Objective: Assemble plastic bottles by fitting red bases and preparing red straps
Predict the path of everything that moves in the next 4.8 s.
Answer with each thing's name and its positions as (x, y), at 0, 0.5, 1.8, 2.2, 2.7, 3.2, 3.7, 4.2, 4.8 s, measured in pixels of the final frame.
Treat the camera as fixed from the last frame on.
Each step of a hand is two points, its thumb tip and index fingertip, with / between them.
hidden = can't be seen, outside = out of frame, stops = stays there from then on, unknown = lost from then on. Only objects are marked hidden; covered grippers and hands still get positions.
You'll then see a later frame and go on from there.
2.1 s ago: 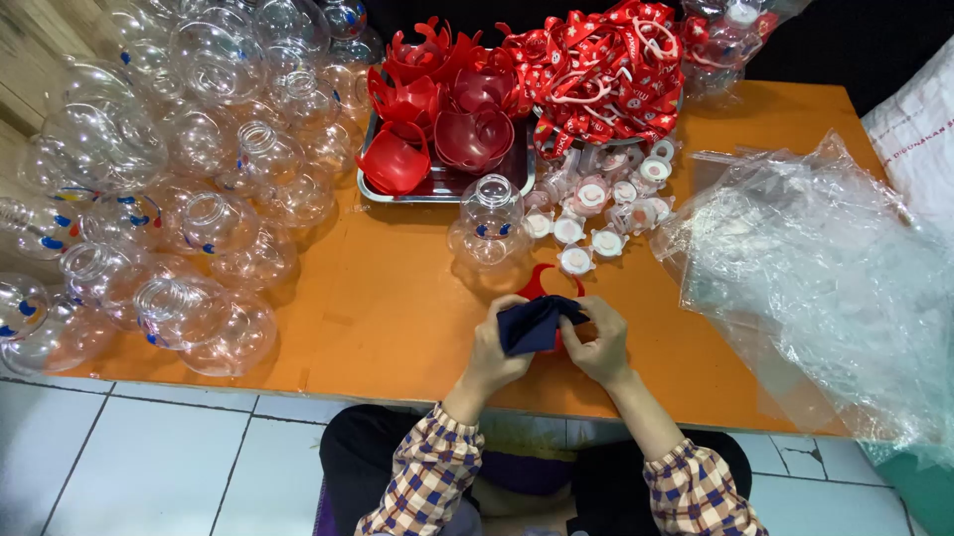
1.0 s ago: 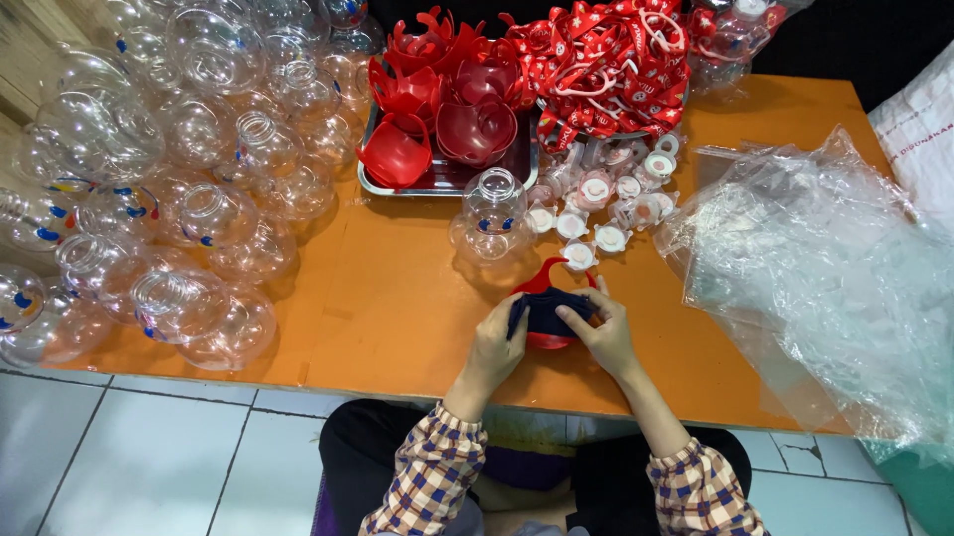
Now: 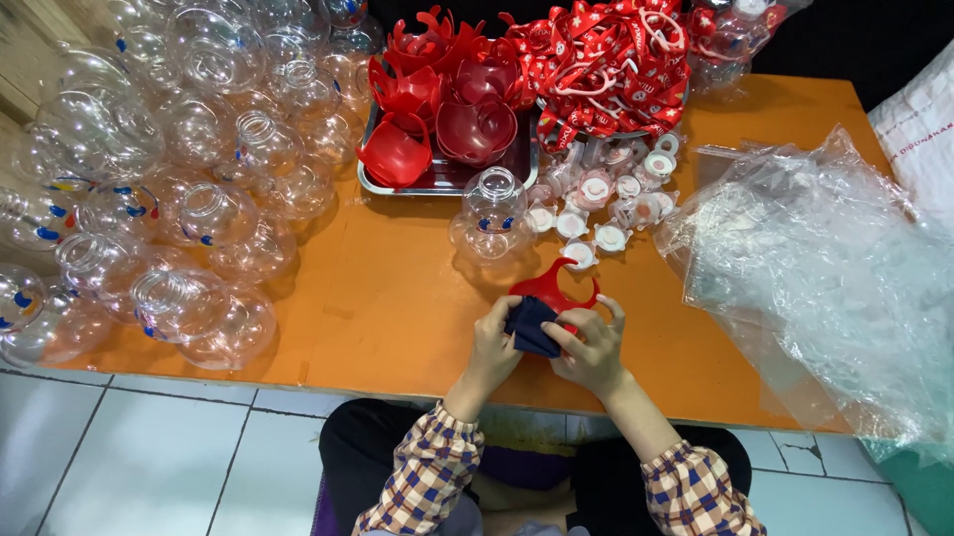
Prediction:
dark blue cloth: (532, 326) (535, 320) (598, 292) (597, 290) (536, 334) (544, 325) (535, 345) (542, 336) (543, 339)
left hand: (526, 313)/(526, 307) (533, 325)/(522, 294) (563, 354)/(521, 271) (558, 351)/(516, 266) (547, 359)/(532, 278) (563, 360)/(525, 272) (551, 357)/(532, 282) (554, 364)/(525, 276) (553, 362)/(532, 286)
right hand: (549, 334)/(543, 326) (564, 340)/(540, 318) (611, 301)/(605, 286) (609, 300)/(603, 283) (558, 339)/(538, 330) (570, 338)/(540, 320) (565, 354)/(536, 346) (568, 345)/(538, 338) (568, 347)/(543, 342)

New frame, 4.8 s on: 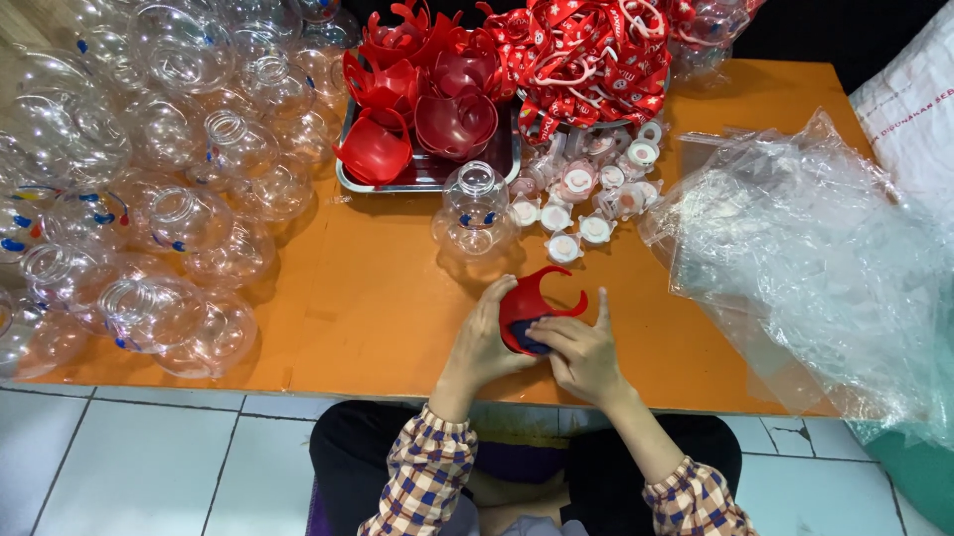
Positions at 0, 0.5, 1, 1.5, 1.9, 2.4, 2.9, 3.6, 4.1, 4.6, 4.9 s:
dark blue cloth: (529, 335) (523, 342) (507, 331) (501, 313) (505, 301) (505, 308) (514, 289) (505, 318) (506, 317) (508, 318) (539, 292)
left hand: (539, 357)/(516, 281) (534, 356)/(514, 275) (525, 354)/(503, 272) (518, 352)/(496, 267) (526, 348)/(498, 270) (530, 347)/(502, 272) (525, 347)/(500, 273) (524, 349)/(500, 269) (520, 352)/(496, 272) (520, 348)/(497, 272) (524, 348)/(505, 272)
right hand: (554, 342)/(529, 338) (552, 354)/(524, 343) (520, 373)/(499, 327) (485, 365)/(490, 308) (493, 337)/(496, 296) (498, 327)/(498, 292) (486, 327)/(501, 286) (484, 351)/(489, 308) (490, 358)/(486, 312) (491, 363)/(487, 318) (499, 342)/(515, 295)

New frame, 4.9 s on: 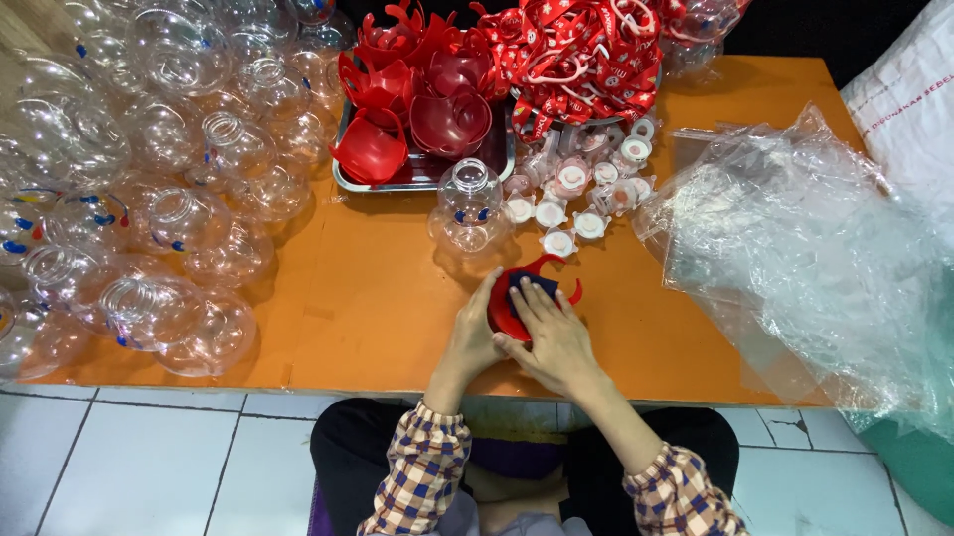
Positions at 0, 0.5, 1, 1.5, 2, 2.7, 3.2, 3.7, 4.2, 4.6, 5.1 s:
dark blue cloth: (534, 287) (538, 302) (557, 299) (544, 307) (529, 316) (521, 277) (507, 298) (532, 277) (504, 302) (504, 311) (509, 300)
left hand: (520, 343)/(500, 269) (523, 340)/(507, 270) (533, 339)/(505, 265) (536, 347)/(505, 267) (531, 345)/(501, 264) (525, 341)/(494, 257) (525, 341)/(492, 257) (530, 341)/(496, 255) (527, 344)/(498, 258) (532, 351)/(496, 259) (542, 354)/(504, 267)
right hand: (495, 337)/(511, 291) (516, 344)/(518, 309) (557, 334)/(539, 306) (545, 337)/(528, 310) (539, 347)/(517, 321) (533, 300)/(506, 284) (524, 319)/(493, 303) (537, 307)/(515, 279) (513, 313)/(489, 290) (515, 317)/(495, 297) (520, 306)/(500, 283)

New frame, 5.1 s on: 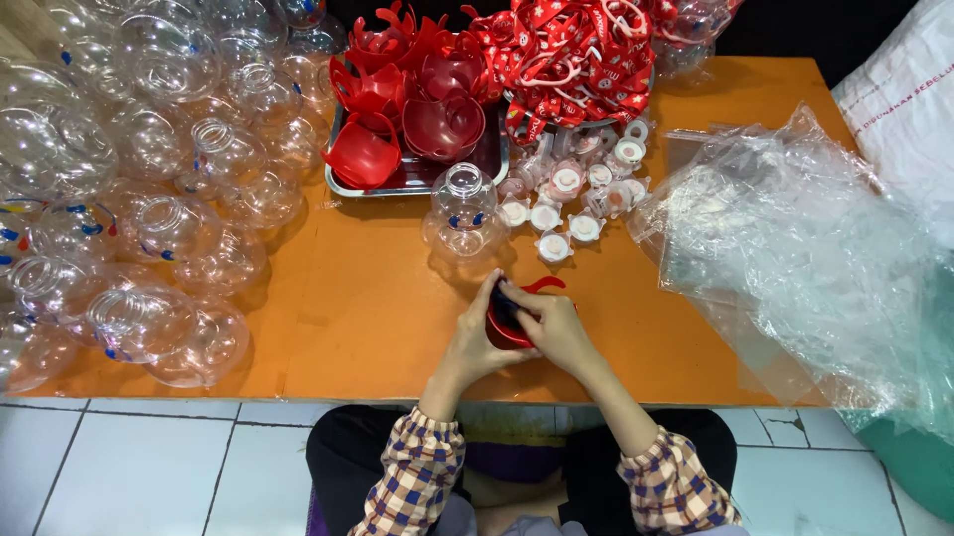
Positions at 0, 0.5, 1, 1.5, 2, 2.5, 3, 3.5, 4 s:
red plastic bottle base: (514, 319) (514, 322) (520, 309) (523, 311) (518, 307) (515, 307) (530, 306) (513, 302) (514, 308)
dark blue cloth: (505, 304) (507, 307) (519, 332) (532, 345) (551, 337) (573, 298) (576, 311) (566, 313) (592, 303)
left hand: (539, 358)/(499, 270) (536, 355)/(502, 269) (539, 362)/(506, 271) (537, 364)/(508, 272) (541, 354)/(493, 271) (514, 321)/(494, 287) (510, 316)/(490, 342) (491, 304)/(466, 269) (542, 338)/(485, 279)
right hand: (516, 310)/(496, 287) (518, 310)/(502, 289) (532, 338)/(508, 324) (539, 349)/(516, 337) (555, 351)/(529, 329) (573, 303)/(570, 287) (546, 314)/(553, 299) (544, 309)/(547, 307) (578, 304)/(589, 295)

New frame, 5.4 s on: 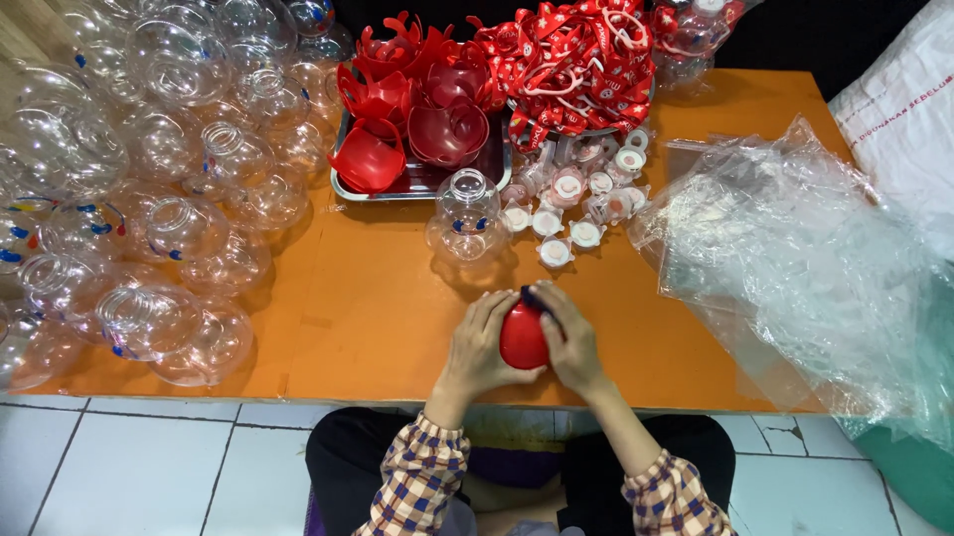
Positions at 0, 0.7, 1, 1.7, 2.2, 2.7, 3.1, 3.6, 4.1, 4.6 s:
red plastic bottle base: (523, 333) (531, 332) (531, 322) (531, 328) (528, 330) (527, 335) (527, 330) (527, 321) (524, 316) (533, 306)
dark blue cloth: (535, 299) (565, 311) (519, 337) (584, 300) (564, 294) (548, 307) (547, 315) (512, 349) (511, 349) (515, 335)
left hand: (542, 369)/(518, 297) (545, 365)/(523, 291) (535, 369)/(518, 297) (548, 361)/(524, 294) (542, 359)/(516, 296) (544, 364)/(519, 300) (544, 362)/(515, 298) (531, 370)/(511, 297) (518, 363)/(500, 289) (524, 362)/(508, 283)
right hand: (547, 314)/(531, 289) (568, 319)/(562, 293) (532, 346)/(508, 328) (592, 307)/(584, 280) (573, 310)/(564, 287) (560, 313)/(539, 292) (564, 332)/(544, 303) (528, 369)/(496, 347) (530, 358)/(500, 342) (535, 346)/(506, 327)

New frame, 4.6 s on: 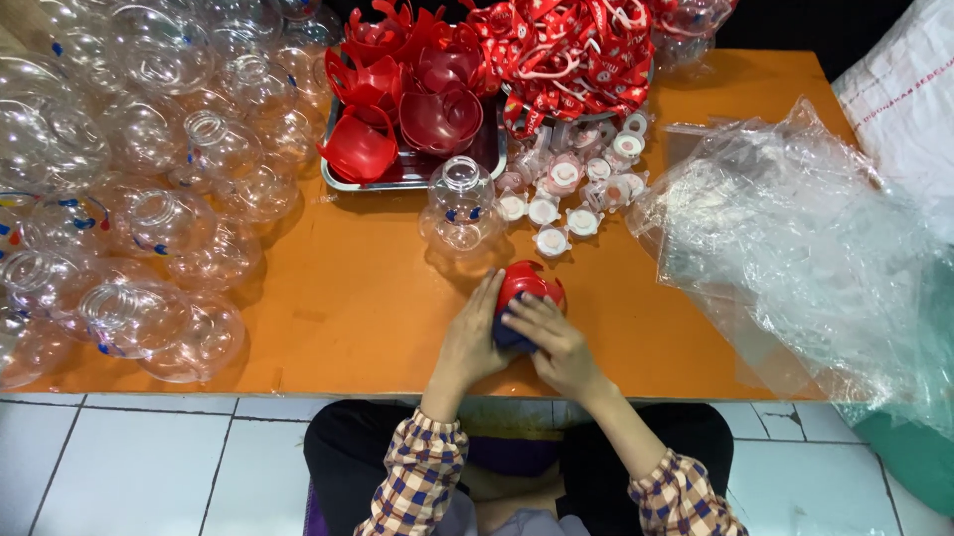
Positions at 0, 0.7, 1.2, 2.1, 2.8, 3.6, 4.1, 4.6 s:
red plastic bottle base: (529, 296) (520, 310) (519, 316) (513, 308) (525, 300) (536, 308) (518, 315) (517, 305)
dark blue cloth: (511, 326) (556, 290) (560, 301) (525, 306) (510, 333) (509, 339) (545, 298) (549, 282)
left hand: (521, 353)/(504, 273) (534, 356)/(496, 283) (535, 365)/(496, 290) (529, 354)/(498, 288) (507, 348)/(495, 282) (515, 365)/(518, 288) (529, 358)/(500, 300) (529, 342)/(497, 299)
right hand: (532, 337)/(502, 319) (569, 308)/(553, 274) (573, 313)/(556, 285) (547, 328)/(520, 298) (534, 347)/(497, 325) (528, 348)/(499, 327) (561, 320)/(546, 284) (555, 298)/(544, 268)

